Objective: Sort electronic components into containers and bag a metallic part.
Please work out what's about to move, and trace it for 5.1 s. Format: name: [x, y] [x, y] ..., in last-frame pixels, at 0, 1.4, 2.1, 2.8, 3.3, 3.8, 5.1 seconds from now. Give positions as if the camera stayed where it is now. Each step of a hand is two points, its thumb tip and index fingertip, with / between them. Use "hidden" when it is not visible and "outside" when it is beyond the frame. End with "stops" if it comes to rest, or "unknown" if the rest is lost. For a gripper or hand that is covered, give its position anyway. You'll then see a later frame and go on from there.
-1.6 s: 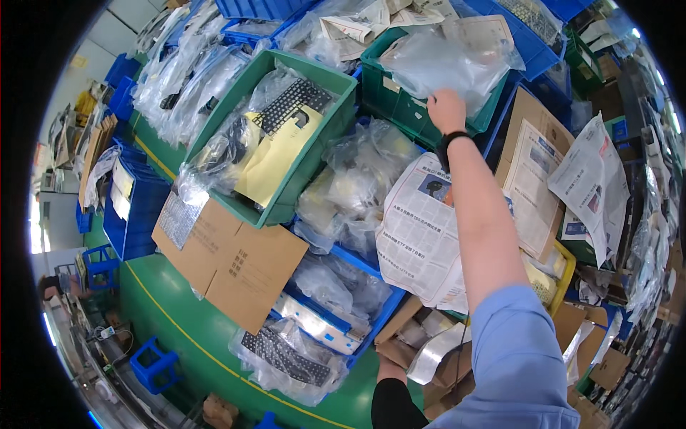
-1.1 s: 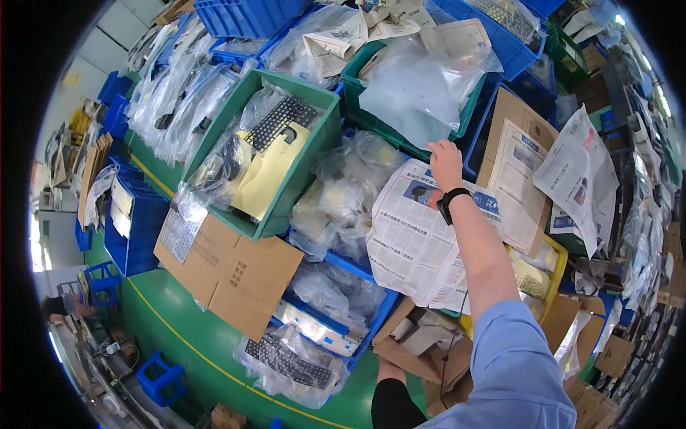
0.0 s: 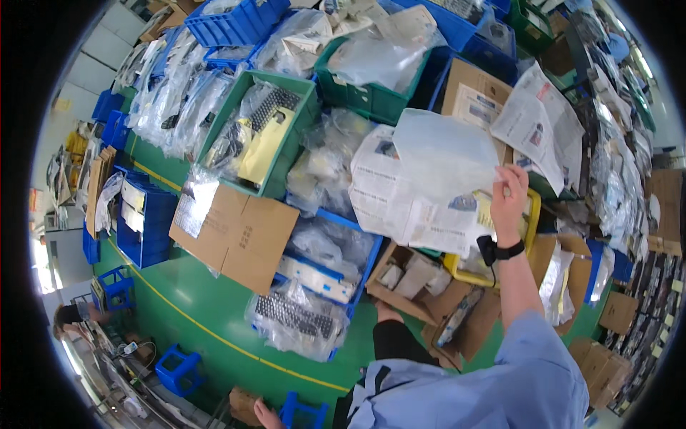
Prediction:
translucent plastic bag: [445, 156] outside [421, 373] [337, 397] [330, 371] [355, 357] [352, 360]
small stack of grey film circuits: [416, 276] [416, 276] [416, 276] [426, 275] [441, 323] [476, 339] [455, 320]
left hand: [258, 405]/[257, 401] outside [380, 390]/[379, 384] [318, 412]/[321, 410] [315, 393]/[315, 388] [339, 377]/[340, 374] [340, 377]/[343, 378]
right hand: [498, 181]/[498, 171] outside [516, 316]/[509, 318] [423, 270]/[433, 267] [446, 335]/[451, 328] [486, 340]/[487, 335] [465, 316]/[466, 312]

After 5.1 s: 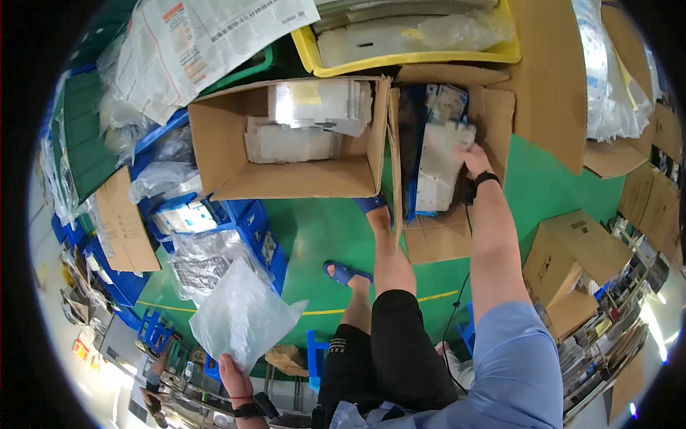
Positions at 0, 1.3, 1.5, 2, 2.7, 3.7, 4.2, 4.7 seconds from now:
translucent plastic bag: [242, 316] outside outside outside outside outside outside outside
left hand: [221, 353]/[231, 351] outside outside/[295, 422] outside outside outside outside outside
right hand: [454, 149]/[457, 142] outside outside outside outside outside outside outside

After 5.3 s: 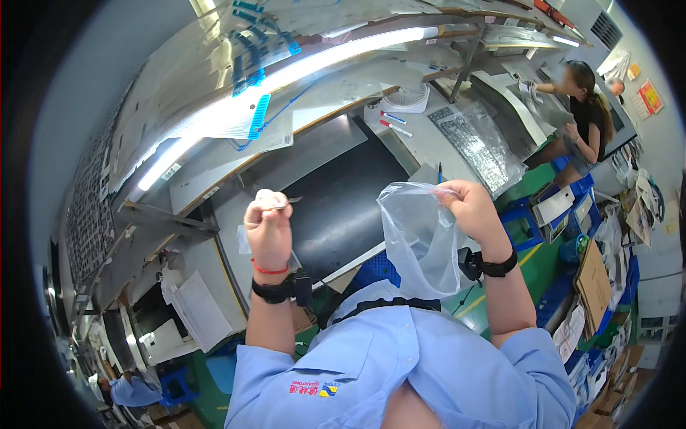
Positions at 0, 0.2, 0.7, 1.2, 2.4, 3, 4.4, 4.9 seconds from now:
translucent plastic bag: [420, 238] [428, 240] [429, 248] [429, 255] [427, 265] [474, 313] [593, 326] [603, 303]
small dark scrap: [294, 199] [288, 202] [276, 208] [260, 218] hidden hidden hidden hidden
left hand: [269, 215]/[275, 211] [260, 223]/[264, 219] [262, 231]/[267, 231] [262, 225]/[267, 228] [276, 223]/[279, 215] [361, 200]/[367, 199] [583, 239]/[583, 241] [582, 238]/[582, 239]
right hand: [441, 196]/[434, 195] [447, 199]/[440, 197] [447, 207]/[439, 204] [449, 216]/[440, 212] [451, 230]/[442, 222] [505, 293]/[504, 280] [597, 330]/[596, 328] [604, 310]/[602, 310]

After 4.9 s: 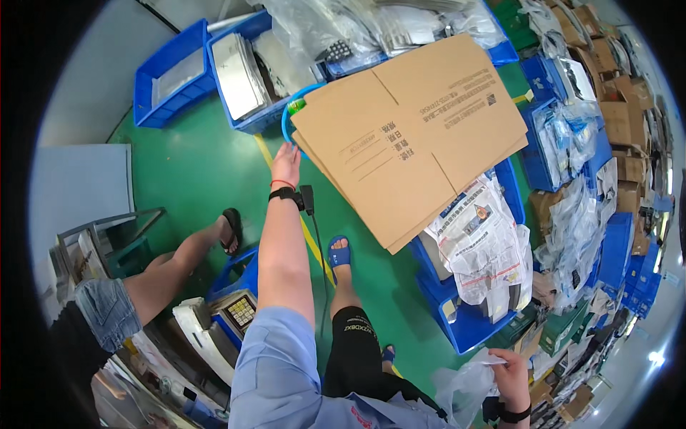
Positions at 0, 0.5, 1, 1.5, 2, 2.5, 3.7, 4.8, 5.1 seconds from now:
translucent plastic bag: [465, 391] [467, 401] outside outside outside outside outside outside outside
left hand: [285, 149]/[287, 148] [402, 344]/[389, 313] outside outside outside outside outside outside outside
right hand: [490, 363]/[486, 356] [505, 381]/[506, 369] outside outside unknown

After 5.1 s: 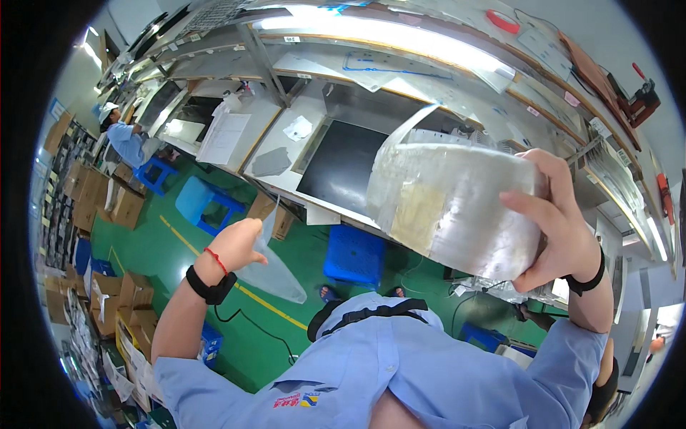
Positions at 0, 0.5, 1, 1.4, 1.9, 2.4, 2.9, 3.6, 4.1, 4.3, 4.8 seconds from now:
translucent plastic bag: [273, 270] [297, 248] [314, 261] [324, 280] [331, 237] [319, 252] [318, 248] [292, 229] [267, 214] [261, 204] [265, 205]
long silvery film stack with blue-tipped tails: [456, 209] [469, 218] [457, 213] [351, 203] [282, 156] [301, 174] [396, 165] [390, 187] [372, 191] [374, 177] [348, 153]
left hand: [266, 253]/[251, 239] [279, 206]/[272, 213] [307, 228]/[310, 221] [317, 204]/[368, 212] [291, 164]/[325, 164] [291, 181]/[319, 179] [325, 225]/[321, 222] [280, 159]/[286, 159] [245, 135]/[249, 131] [232, 130]/[234, 126] [243, 129]/[247, 124]
right hand: [520, 273]/[505, 202] [529, 274]/[518, 215] [524, 267]/[509, 214] [440, 267]/[411, 208] [336, 264]/[346, 222] [371, 198]/[337, 192] [419, 182]/[420, 174] [437, 222]/[429, 199] [400, 214]/[397, 199] [403, 202]/[400, 192] [381, 181]/[376, 173]

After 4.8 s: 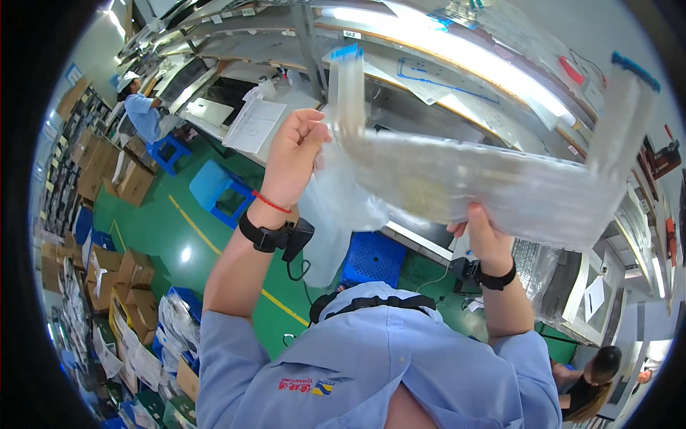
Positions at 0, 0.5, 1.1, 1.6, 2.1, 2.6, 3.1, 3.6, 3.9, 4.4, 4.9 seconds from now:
translucent plastic bag: [334, 212] [338, 221] [335, 195] [349, 191] [339, 159] [338, 167] [364, 165] [372, 188] [371, 206] [381, 195] [404, 200]
long silvery film stack with blue-tipped tails: [472, 184] [480, 225] [473, 200] [484, 208] [474, 171] [460, 202] [471, 240] [455, 181] [462, 170] [426, 187] [400, 214]
left hand: [321, 125]/[323, 120] [302, 132]/[300, 128] [302, 140]/[301, 137] [342, 145]/[342, 140] [314, 119]/[316, 113] [294, 112]/[290, 108] [328, 129]/[326, 125] [385, 132]/[385, 126] [376, 137]/[377, 106] [363, 190]/[367, 182] [385, 189]/[395, 177]
right hand: [471, 209]/[460, 198] [463, 248]/[459, 242] [463, 224]/[459, 219] [457, 226]/[451, 222] [509, 229]/[499, 211] [442, 214]/[438, 211] [447, 238]/[440, 230] [433, 223]/[429, 215] [432, 204]/[429, 200] [403, 210]/[405, 196] [405, 230]/[395, 210]

